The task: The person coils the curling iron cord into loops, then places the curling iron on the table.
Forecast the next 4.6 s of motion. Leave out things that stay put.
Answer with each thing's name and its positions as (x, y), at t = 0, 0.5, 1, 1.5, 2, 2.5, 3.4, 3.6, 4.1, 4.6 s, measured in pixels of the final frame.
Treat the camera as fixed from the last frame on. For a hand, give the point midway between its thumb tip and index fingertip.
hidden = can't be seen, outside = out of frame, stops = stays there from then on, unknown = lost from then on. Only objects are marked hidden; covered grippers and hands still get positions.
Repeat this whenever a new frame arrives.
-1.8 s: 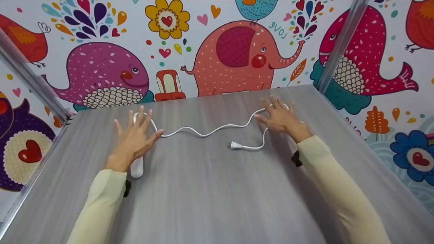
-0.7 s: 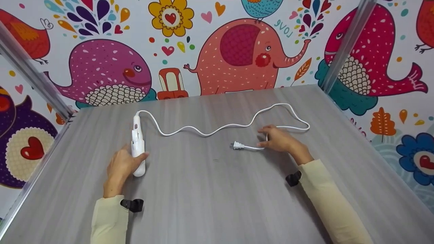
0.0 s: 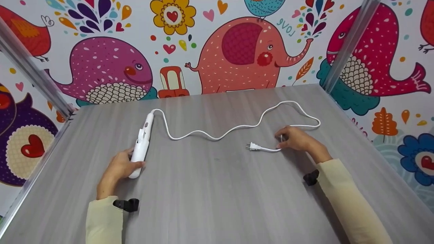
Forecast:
white curling iron with cord: (142, 144) (155, 145) (158, 147) (161, 150) (163, 153) (165, 153) (163, 150) (161, 148) (165, 142) (171, 139)
left hand: (139, 159) (145, 162) (147, 163) (151, 165) (154, 164) (164, 157) (162, 157) (161, 156) (165, 147) (175, 144)
right hand: (275, 145) (292, 145) (307, 139) (299, 130) (259, 137) (223, 161) (233, 162) (242, 158) (241, 153) (223, 145)

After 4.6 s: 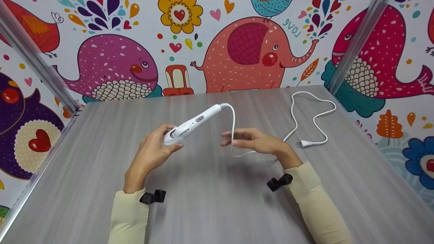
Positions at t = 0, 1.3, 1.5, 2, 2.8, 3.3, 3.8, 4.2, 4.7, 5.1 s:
white curling iron with cord: (179, 134) (189, 137) (191, 141) (200, 151) (205, 160) (201, 154) (199, 146) (197, 140) (193, 135) (193, 139)
left hand: (179, 141) (192, 144) (194, 148) (201, 159) (205, 167) (205, 163) (203, 152) (200, 146) (196, 142) (196, 146)
right hand: (227, 144) (238, 145) (237, 152) (239, 155) (241, 153) (237, 143) (235, 132) (236, 129) (234, 131) (239, 144)

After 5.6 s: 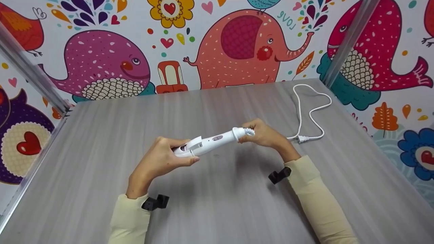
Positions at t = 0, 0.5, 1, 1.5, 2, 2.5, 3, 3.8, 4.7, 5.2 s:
white curling iron with cord: (193, 147) (200, 156) (203, 159) (200, 154) (196, 146) (189, 138) (187, 136) (189, 137) (200, 156) (204, 160)
left hand: (196, 154) (201, 165) (203, 167) (202, 164) (199, 153) (190, 146) (190, 143) (193, 145) (202, 165) (205, 170)
right hand: (238, 144) (240, 147) (236, 149) (235, 140) (232, 131) (230, 129) (226, 131) (230, 140) stops

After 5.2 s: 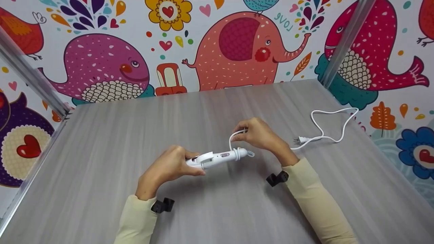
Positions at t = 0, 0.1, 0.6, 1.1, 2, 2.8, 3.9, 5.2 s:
white curling iron with cord: (203, 161) (203, 160) (198, 149) (193, 141) (189, 135) (195, 146) (204, 163) (195, 144)
left hand: (205, 170) (205, 170) (202, 157) (197, 150) (191, 141) (199, 154) (205, 174) (199, 151)
right hand: (231, 142) (230, 141) (227, 133) (228, 131) (228, 138) (232, 140) (232, 148) (226, 131)

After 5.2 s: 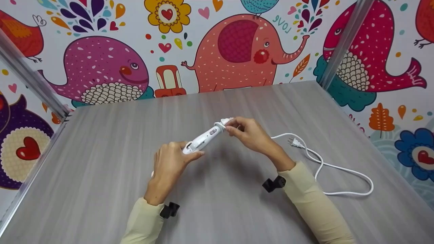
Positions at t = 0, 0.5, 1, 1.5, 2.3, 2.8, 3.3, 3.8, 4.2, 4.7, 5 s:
white curling iron with cord: (194, 146) (187, 137) (185, 133) (181, 131) (182, 143) (192, 152) (189, 149) (180, 139) (172, 134) (169, 131) (170, 131)
left hand: (197, 153) (190, 145) (186, 140) (183, 138) (186, 151) (196, 161) (193, 158) (184, 147) (175, 142) (173, 137) (175, 136)
right hand: (225, 133) (223, 138) (231, 140) (218, 116) (208, 113) (214, 116) (207, 116) (200, 115) (196, 117) (205, 122) (211, 130)

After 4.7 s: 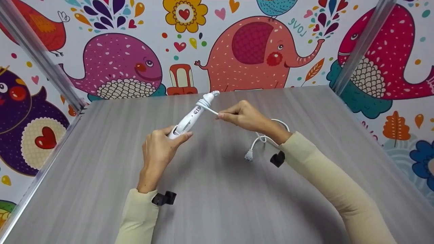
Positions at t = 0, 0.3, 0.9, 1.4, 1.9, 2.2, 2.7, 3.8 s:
white curling iron with cord: (181, 128) (182, 127) (192, 134) (199, 148) (206, 155) (205, 154) (197, 146) (185, 131)
left hand: (184, 134) (186, 133) (195, 141) (203, 157) (209, 165) (208, 165) (200, 154) (189, 139)
right hand: (217, 121) (222, 129) (223, 133) (236, 136) (233, 140) (229, 135) (220, 128) (210, 122)

